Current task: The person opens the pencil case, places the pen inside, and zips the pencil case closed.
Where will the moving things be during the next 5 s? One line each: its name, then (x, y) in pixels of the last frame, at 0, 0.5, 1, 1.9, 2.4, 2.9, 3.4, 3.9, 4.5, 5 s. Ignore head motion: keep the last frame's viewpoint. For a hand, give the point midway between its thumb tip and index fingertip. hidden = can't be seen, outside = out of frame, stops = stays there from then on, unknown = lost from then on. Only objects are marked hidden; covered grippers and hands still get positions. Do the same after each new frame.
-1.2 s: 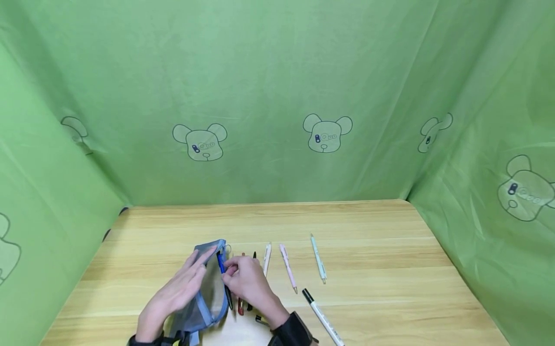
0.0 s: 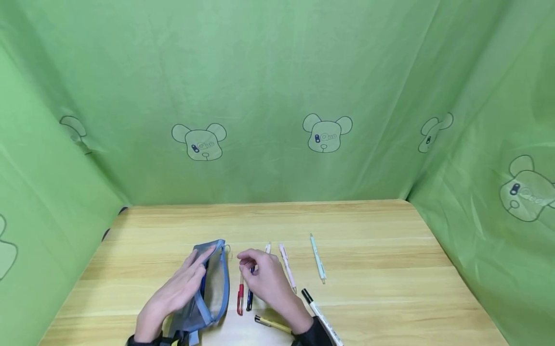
mint green pen: (317, 259) (317, 259) (317, 259) (317, 259) (316, 252) (315, 252) (314, 250) (304, 248) (287, 250) (270, 258)
right hand: (242, 263) (253, 259) (279, 244) (311, 240) (318, 249) (319, 251) (317, 250) (306, 246) (291, 249) (273, 258)

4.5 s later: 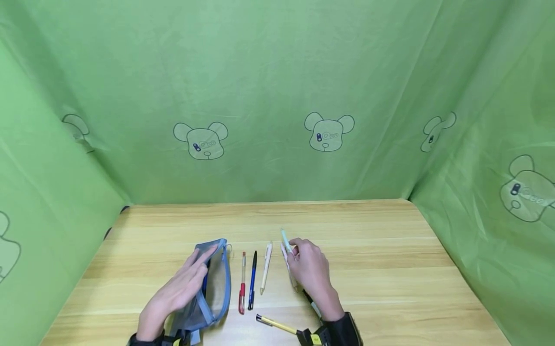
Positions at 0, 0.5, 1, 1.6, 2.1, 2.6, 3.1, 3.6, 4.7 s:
mint green pen: (289, 249) (272, 257) (254, 268) (239, 278) (224, 280) (210, 280) stops
right hand: (292, 248) (274, 257) (258, 268) (244, 278) (227, 272) (225, 271) (236, 273) (247, 280) (288, 281)

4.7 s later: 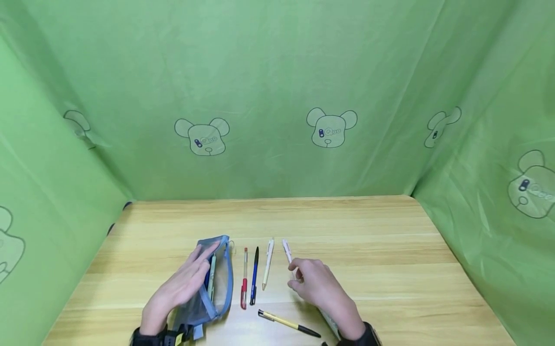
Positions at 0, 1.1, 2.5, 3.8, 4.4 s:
white marker with black cap: (329, 321) (325, 312) (314, 285) (279, 270) (259, 273)
right hand: (290, 277) (318, 299) (311, 268) (279, 263) (260, 268)

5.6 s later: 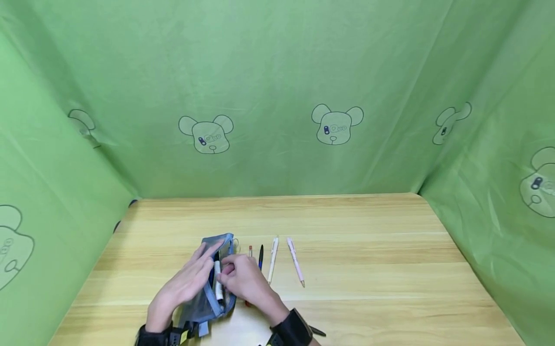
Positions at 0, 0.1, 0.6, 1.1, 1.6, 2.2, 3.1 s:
right hand: (222, 269) (221, 269) (238, 264) (266, 256) (291, 244) (296, 252) (299, 253)

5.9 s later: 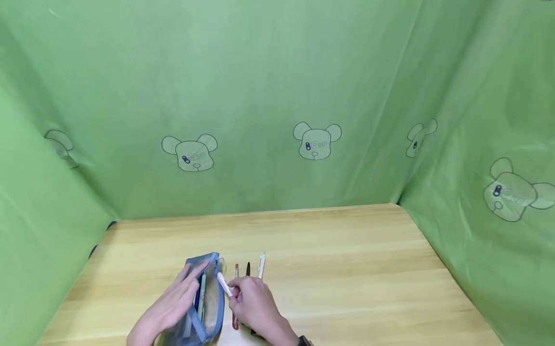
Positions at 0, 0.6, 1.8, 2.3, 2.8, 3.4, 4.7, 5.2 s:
pale pink pen: (230, 293) (210, 298) stops
yellow and black pen: (265, 336) (265, 336) (265, 336) (265, 336) (265, 336) (270, 336) (258, 307) (248, 296)
right hand: (233, 292) (213, 291) (240, 286) (253, 302) (267, 328) (283, 337) (259, 306) (247, 291)

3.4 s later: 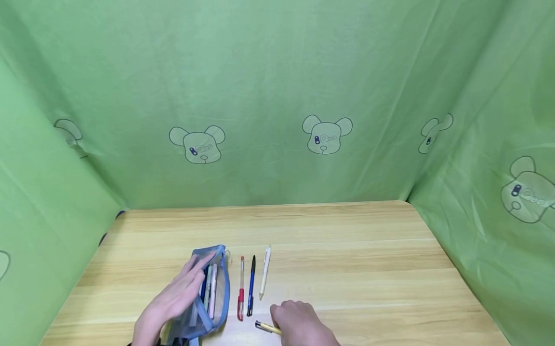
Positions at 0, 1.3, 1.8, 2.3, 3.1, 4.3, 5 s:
yellow and black pen: (276, 331) (264, 301) (254, 290) (247, 283) (226, 291) (208, 288) (208, 288)
right hand: (287, 331) (264, 299) (252, 285) (246, 280) (227, 285) (242, 263) (269, 254)

